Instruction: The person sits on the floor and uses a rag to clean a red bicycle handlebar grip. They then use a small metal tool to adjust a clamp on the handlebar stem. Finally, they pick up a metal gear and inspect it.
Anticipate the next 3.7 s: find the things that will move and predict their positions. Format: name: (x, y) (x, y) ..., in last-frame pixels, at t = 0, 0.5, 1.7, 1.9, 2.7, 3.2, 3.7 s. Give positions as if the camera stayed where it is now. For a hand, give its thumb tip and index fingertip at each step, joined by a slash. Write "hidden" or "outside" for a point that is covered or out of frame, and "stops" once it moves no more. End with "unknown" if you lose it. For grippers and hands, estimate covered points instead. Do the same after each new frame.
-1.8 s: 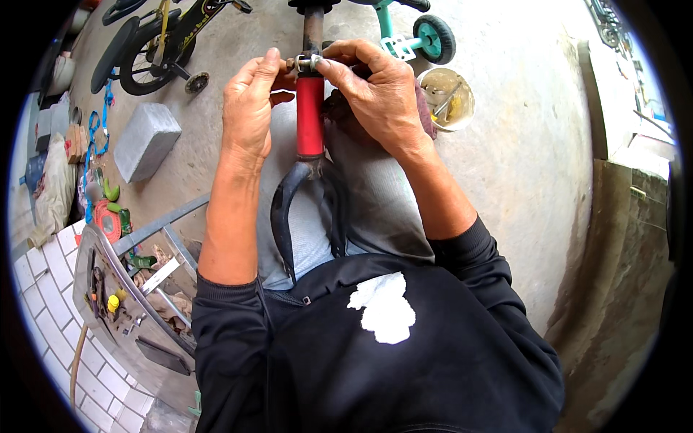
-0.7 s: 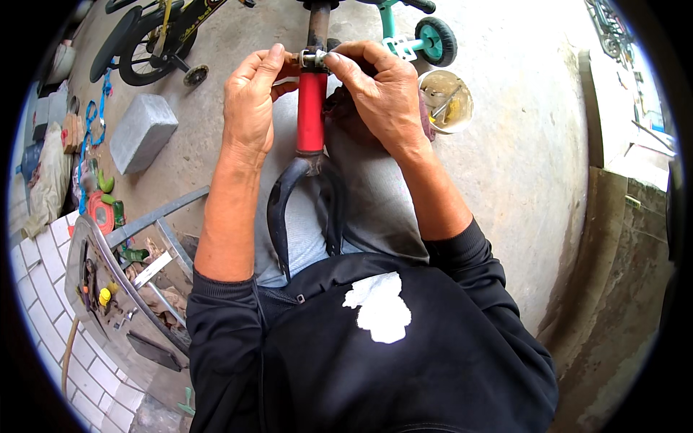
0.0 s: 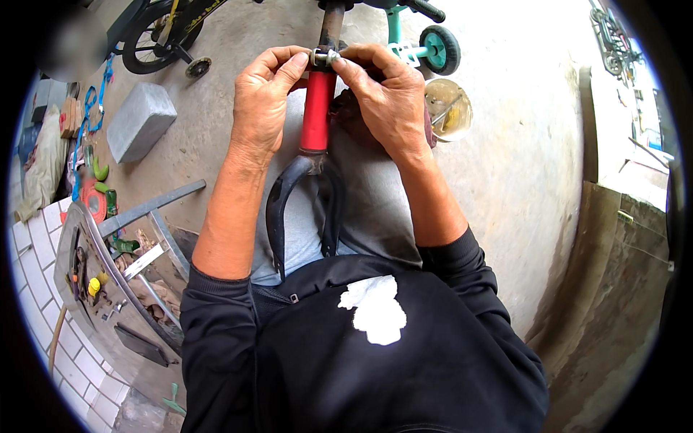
maroon rag: (427, 126) (348, 109) (425, 125) stops
left hand: (301, 56)/(309, 55) (303, 47)/(313, 57) (286, 52)/(296, 54) (285, 51)/(294, 52) (292, 59)/(298, 47) (293, 51)/(302, 49) (294, 53)/(303, 49)

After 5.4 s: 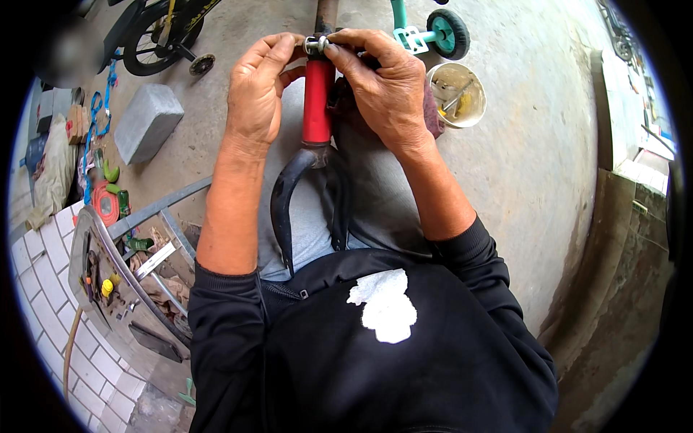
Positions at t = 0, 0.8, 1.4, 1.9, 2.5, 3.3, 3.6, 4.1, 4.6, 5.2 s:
maroon rag: (430, 113) (349, 99) (348, 103) (350, 105) (353, 108) (356, 100) (355, 102) (357, 105) (354, 114) (348, 103)
left hand: (290, 44)/(300, 40) (293, 45)/(302, 43) (305, 46)/(306, 47) (304, 47)/(306, 46) (307, 49)/(308, 45) (304, 53)/(303, 46) (307, 52)/(304, 44) (306, 53)/(306, 47) (306, 49)/(307, 44) (301, 43)/(304, 45)
right hand: (333, 53)/(337, 40) (340, 52)/(343, 42) (342, 53)/(346, 45) (344, 54)/(343, 44) (346, 54)/(347, 50) (345, 58)/(344, 49) (345, 57)/(342, 50) (342, 57)/(341, 51) (346, 54)/(342, 50) (342, 51)/(340, 44)

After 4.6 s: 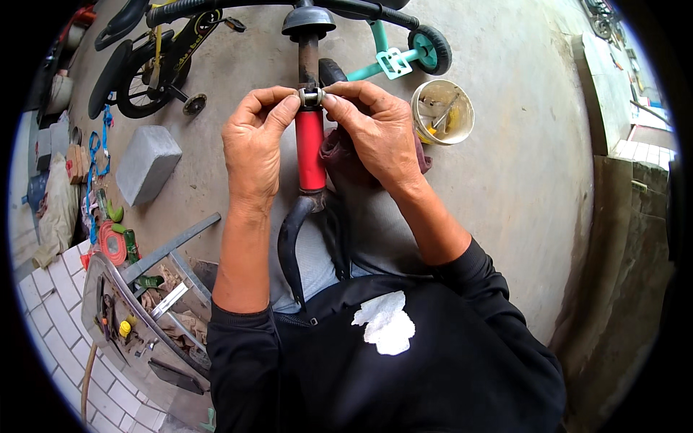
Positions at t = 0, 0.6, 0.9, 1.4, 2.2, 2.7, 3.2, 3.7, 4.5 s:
maroon rag: (344, 158) (338, 148) (349, 155) (354, 157) (351, 155) (351, 154) (387, 160) (376, 169) (356, 158)
left hand: (292, 99)/(292, 92) (287, 93)/(290, 94) (288, 102)/(286, 98) (291, 100)/(288, 97) (295, 96)/(292, 97) (291, 99)/(286, 97) (314, 142)/(293, 123) (289, 111)/(289, 94) (286, 102)/(300, 92)
right hand: (330, 101)/(327, 96) (326, 98)/(324, 89) (329, 101)/(324, 98) (325, 102)/(321, 95) (327, 99)/(323, 98) (326, 98)/(322, 98) (378, 102)/(370, 104) (359, 117)/(352, 116) (334, 99)/(325, 95)

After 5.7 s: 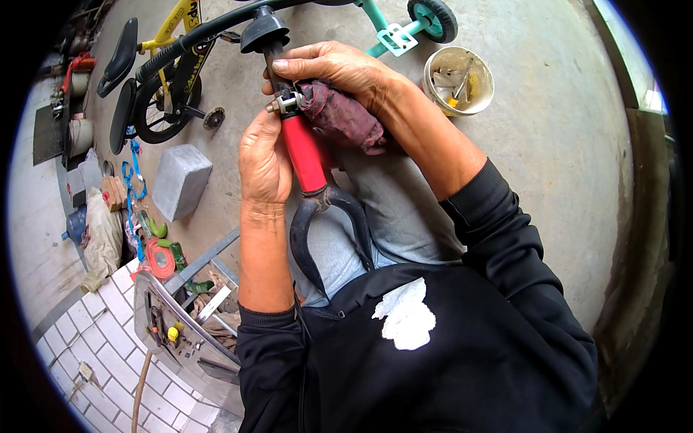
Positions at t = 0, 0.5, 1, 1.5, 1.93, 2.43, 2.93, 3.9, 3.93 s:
maroon rag: (344, 119) (345, 119) (350, 121) (354, 152) (357, 155) (359, 154) (359, 155) (365, 155) (365, 154)
left hand: (271, 112)/(288, 95) (272, 112)/(290, 98) (275, 111)/(290, 96) (258, 107)/(271, 109) (275, 103)/(278, 111) (276, 99)/(275, 118) (280, 103)/(272, 108) (263, 102)/(266, 106) (261, 103)/(266, 105)
right hand: (277, 68)/(269, 79) (278, 69)/(271, 82) (290, 62)/(285, 74) (308, 92)/(308, 95) (307, 98)/(307, 99) (306, 95)/(314, 108) (303, 94)/(314, 111) (300, 94)/(309, 107) (300, 94)/(308, 108)

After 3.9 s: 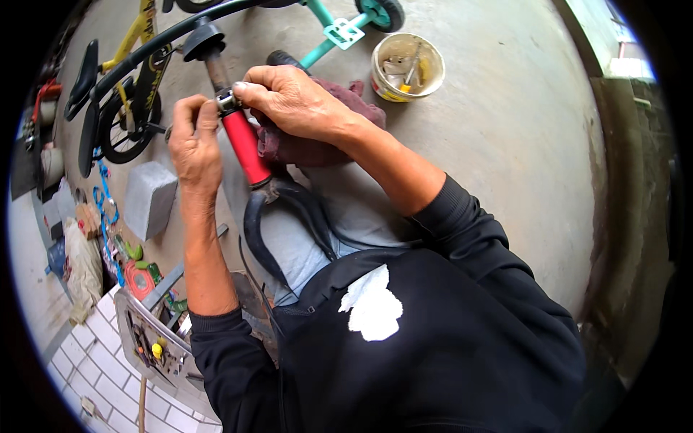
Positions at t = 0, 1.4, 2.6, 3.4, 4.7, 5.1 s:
red bicycle frame with black fork and handlebar: (246, 148) (249, 148) (244, 149) (240, 153) (228, 153) (218, 161)
maroon rag: (310, 141) (409, 174) (407, 179) (401, 176) (438, 149) (436, 154)
silver stem clamp with bolt: (226, 100) (233, 101) (224, 109) (215, 114) (201, 108) (191, 113)
left hand: (207, 104)/(213, 106) (210, 99)/(241, 96) (202, 107)/(233, 89) (192, 114)/(231, 96) (200, 112)/(213, 102) (196, 112)/(198, 110)
right hand: (241, 91)/(252, 104) (392, 136)/(398, 144) (392, 144)/(398, 151) (385, 142)/(392, 148) (419, 164)/(423, 162) (390, 206)/(393, 212)

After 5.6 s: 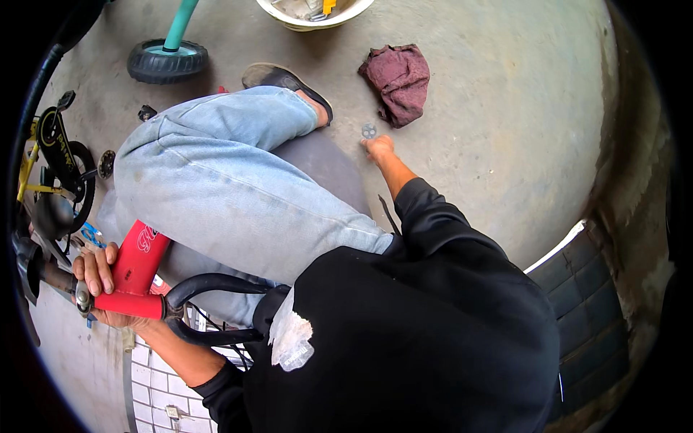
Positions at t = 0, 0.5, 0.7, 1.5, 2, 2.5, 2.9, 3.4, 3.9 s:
red bicycle frame with black fork and handlebar: (128, 304) (127, 300) (128, 300) (129, 296) (132, 267) (132, 264) (132, 263) (134, 257) (135, 254)
flat metal multi-hole wrench: (368, 137) (364, 122) (361, 118) (343, 117) (322, 118) (306, 163) (151, 279) (85, 283) (90, 293)
silver stem clamp with bolt: (83, 297) (83, 293) (83, 292) (90, 281) (90, 242) (87, 248) (86, 248) (87, 244) (85, 241)
left hand: (81, 296)/(81, 276) (84, 288)/(83, 276) (82, 288)/(83, 271) (77, 290)/(86, 260) (79, 257)/(84, 224) (78, 256)/(83, 238) (77, 255)/(84, 240) (79, 254)/(85, 234) (78, 252)/(84, 231)
right hand: (361, 140)/(370, 144) (360, 119)/(371, 119) (360, 116)/(374, 114) (343, 104)/(347, 105) (316, 100)/(313, 93) (277, 166)/(282, 138) (142, 289)/(156, 270) (78, 302)/(76, 263) (85, 311)/(73, 265)

